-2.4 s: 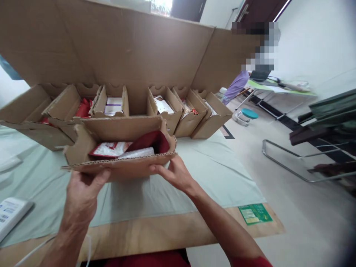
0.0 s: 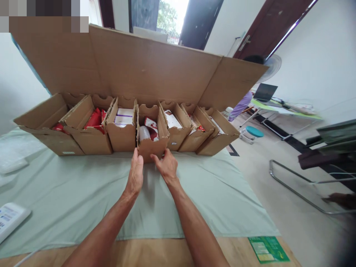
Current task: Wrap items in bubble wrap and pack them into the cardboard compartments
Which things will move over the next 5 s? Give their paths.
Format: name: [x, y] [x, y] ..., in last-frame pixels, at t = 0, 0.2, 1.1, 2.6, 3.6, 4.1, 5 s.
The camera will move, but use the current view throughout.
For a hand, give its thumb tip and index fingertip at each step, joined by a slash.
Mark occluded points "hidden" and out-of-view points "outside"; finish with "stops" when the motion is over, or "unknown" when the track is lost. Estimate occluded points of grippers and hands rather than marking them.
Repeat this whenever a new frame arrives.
cardboard box with dark red pouches: [152, 137] [150, 131] [147, 119] stops
cardboard box with white and purple packs: [122, 126] [122, 126] [122, 126] [147, 182] [140, 163] [149, 150] [149, 150]
small bubble wrap bundle: [144, 133] [143, 125] [141, 123] [141, 123] [141, 123] hidden hidden
left hand: [139, 154]/[137, 146] [149, 171]/[145, 161] [141, 220]/[149, 209] [118, 208]/[104, 189] [119, 178]/[115, 165] [126, 178]/[117, 160] [127, 220]/[127, 196]
right hand: [152, 154]/[160, 153] [151, 145]/[158, 148] [175, 134]/[176, 132] [184, 219]/[183, 188] [159, 177]/[161, 166] [169, 178]/[171, 170] outside

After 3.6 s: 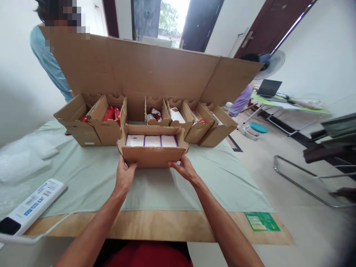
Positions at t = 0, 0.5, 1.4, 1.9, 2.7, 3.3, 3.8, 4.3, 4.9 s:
cardboard box with white and purple packs: [152, 148] [158, 139] stops
clear bubble wrap sheet: hidden hidden [8, 155] [145, 184] [152, 194] [161, 192] [157, 193] [156, 192] [154, 200]
left hand: [136, 161]/[131, 152] [140, 162]/[132, 148] [143, 195]/[141, 177] [127, 208]/[130, 210] [143, 199]/[142, 185] [146, 180]/[147, 166] [141, 192]/[137, 177] [148, 200]/[148, 183] [138, 212]/[146, 194]
right hand: [168, 161]/[169, 153] [176, 162]/[178, 158] [35, 160]/[38, 161] [160, 174]/[162, 175] [166, 184]/[164, 189] [179, 184]/[172, 179] [178, 185]/[179, 171] [170, 191]/[170, 176] [175, 208]/[174, 191]

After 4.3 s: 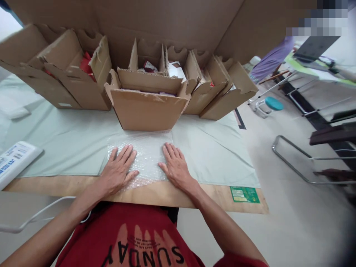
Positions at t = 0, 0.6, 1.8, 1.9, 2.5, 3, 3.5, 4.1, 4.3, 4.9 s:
clear bubble wrap sheet: [144, 162] [140, 168] [136, 169] [137, 170] [140, 164] [142, 165] [145, 163] [149, 173] [147, 141] [150, 91]
left hand: [135, 169]/[136, 153] [123, 178]/[132, 162] [132, 203]/[137, 176] [129, 201]/[136, 177] [109, 167]/[109, 163] [115, 162]/[107, 150] [117, 162]/[109, 150] [116, 167]/[124, 162] [104, 155]/[111, 142] [121, 86]/[119, 96]
right hand: [158, 161]/[161, 147] [161, 177]/[163, 162] [167, 201]/[165, 201] [170, 200]/[168, 202] [174, 175]/[172, 170] [173, 163]/[178, 154] [175, 162]/[178, 152] [174, 182]/[165, 180] [189, 159]/[178, 151] [182, 93]/[172, 96]

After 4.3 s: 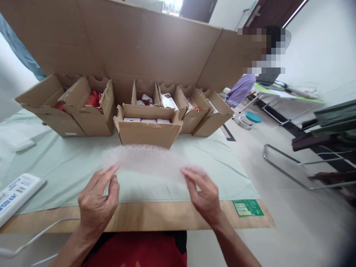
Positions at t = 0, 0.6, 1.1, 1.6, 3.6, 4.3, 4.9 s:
cardboard box with white and purple packs: [148, 128] [148, 128] [148, 128] [149, 129] [149, 146] [107, 151] [109, 134]
clear bubble wrap sheet: [151, 163] [150, 120] [151, 122] [150, 119] [151, 139] [112, 148] [113, 133]
left hand: [112, 180]/[119, 167] [127, 118]/[124, 125] [138, 115]/[133, 120] [116, 118]/[117, 111] [86, 137]/[101, 112] [116, 188]/[76, 169] [131, 182]/[109, 162]
right hand: [189, 177]/[179, 171] [176, 120]/[167, 122] [171, 121]/[162, 121] [175, 128]/[175, 120] [190, 141]/[194, 122] [143, 123]/[139, 113] [125, 125]/[128, 110]

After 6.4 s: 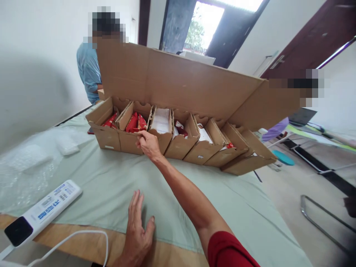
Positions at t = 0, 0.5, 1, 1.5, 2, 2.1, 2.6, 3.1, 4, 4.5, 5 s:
cardboard box with bright red snack bags: [135, 128] [155, 182] [179, 190] [172, 158] stops
clear bubble wrap sheet: hidden hidden hidden hidden [23, 157] [23, 157] [23, 157] [30, 149] [220, 231] [227, 259] [185, 244]
left hand: [147, 214]/[143, 194] [128, 225]/[113, 206] [145, 212]/[140, 196] [147, 181]/[140, 168] [146, 219]/[148, 198] [146, 219]/[149, 200] [145, 219]/[149, 204] [146, 214]/[150, 198] [158, 228]/[149, 200] [169, 219]/[164, 225] [153, 224]/[146, 225]
right hand: [139, 135]/[133, 132] [196, 189]/[190, 188] [198, 215]/[196, 211] [189, 191]/[186, 184] [122, 184]/[115, 186] [105, 178]/[98, 179] [81, 149]/[79, 151] [47, 163]/[37, 164] [206, 219]/[207, 216] [232, 212]/[232, 211] [193, 235]/[188, 211]

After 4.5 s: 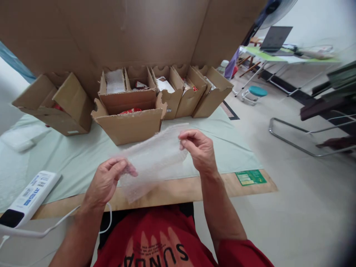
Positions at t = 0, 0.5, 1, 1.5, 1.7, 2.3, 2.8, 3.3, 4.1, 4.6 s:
clear bubble wrap sheet: [153, 162] [147, 172] [151, 171] [149, 167] [143, 162] stops
left hand: [128, 160]/[128, 166] [127, 171]/[125, 175] [139, 198]/[137, 199] [130, 180]/[132, 172] [124, 181]/[127, 177] [126, 144]/[111, 130] [130, 152]/[122, 137] [131, 163]/[124, 152] [150, 190]/[146, 168] [121, 170]/[122, 173]
right hand: [181, 138]/[181, 137] [165, 168]/[161, 155] [155, 149]/[148, 146] [162, 146]/[155, 139] [157, 143]/[151, 137] [156, 137]/[156, 127] [158, 142]/[155, 131] [164, 158]/[166, 146] [171, 178]/[162, 176] [166, 174]/[166, 169]

